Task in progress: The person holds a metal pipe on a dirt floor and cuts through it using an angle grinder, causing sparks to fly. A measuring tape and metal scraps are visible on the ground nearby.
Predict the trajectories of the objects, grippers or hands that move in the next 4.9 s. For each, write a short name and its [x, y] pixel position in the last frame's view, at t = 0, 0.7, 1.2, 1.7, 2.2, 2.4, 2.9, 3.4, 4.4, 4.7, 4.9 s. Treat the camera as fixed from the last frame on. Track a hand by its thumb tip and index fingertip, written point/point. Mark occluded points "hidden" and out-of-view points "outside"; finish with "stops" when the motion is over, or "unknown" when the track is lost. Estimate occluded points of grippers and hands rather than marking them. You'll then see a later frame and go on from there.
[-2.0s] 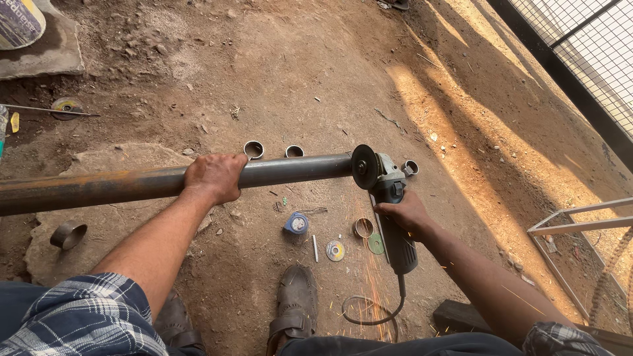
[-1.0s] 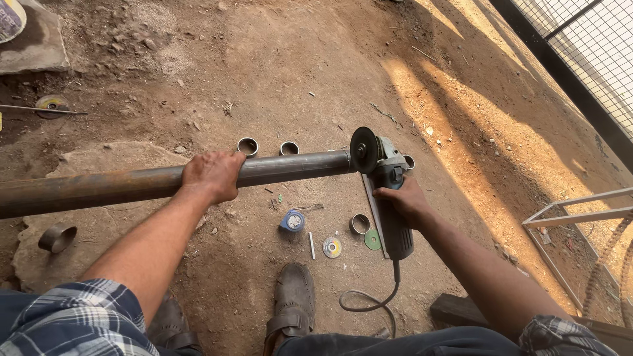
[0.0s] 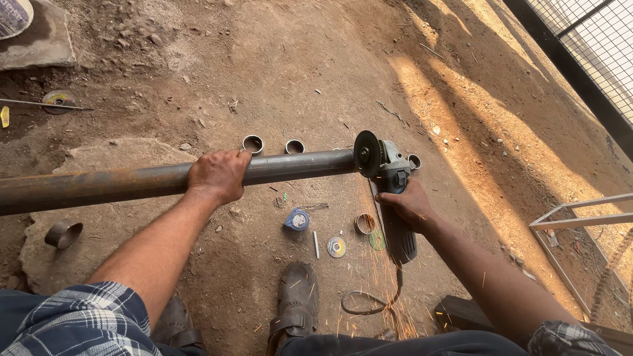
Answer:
right hand: [380, 198]/[392, 187] [378, 204]/[391, 192] [379, 206]/[389, 197] [378, 208]/[388, 202] [378, 206]/[391, 197] [378, 206]/[390, 197] [382, 193]/[394, 184] [380, 195]/[391, 186] [380, 199]/[392, 189] stops

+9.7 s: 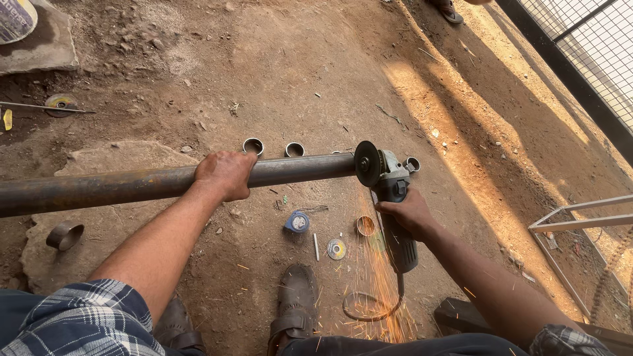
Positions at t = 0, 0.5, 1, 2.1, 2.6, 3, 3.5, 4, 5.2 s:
corded angle grinder: [394, 201] [398, 185] [396, 190] [394, 193] [394, 196] [393, 198] [394, 202] [393, 202] [400, 188]
right hand: [379, 209]/[393, 197] [384, 192]/[392, 186] [383, 195]/[393, 188] [380, 198]/[393, 188] [379, 202]/[389, 192] [379, 203]/[393, 193] [379, 207]/[391, 198] [379, 208]/[391, 198] [385, 193]/[394, 185]

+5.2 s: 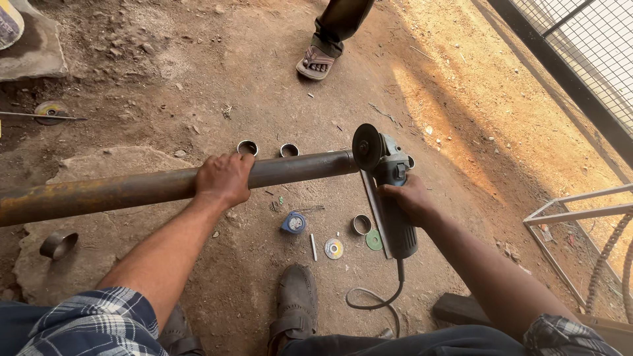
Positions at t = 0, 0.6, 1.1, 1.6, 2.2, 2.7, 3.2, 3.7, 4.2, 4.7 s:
corded angle grinder: [393, 186] [389, 187] [390, 191] [390, 193] [390, 202] [390, 204] [389, 201] [388, 201] [386, 209] [398, 197]
right hand: [378, 191]/[387, 183] [377, 192]/[384, 184] [376, 197]/[386, 188] [376, 199]/[389, 189] [376, 207]/[389, 198] [376, 212]/[389, 201] [375, 209]/[389, 199] [374, 209]/[385, 199] [372, 216]/[379, 210] [388, 198]/[392, 198]

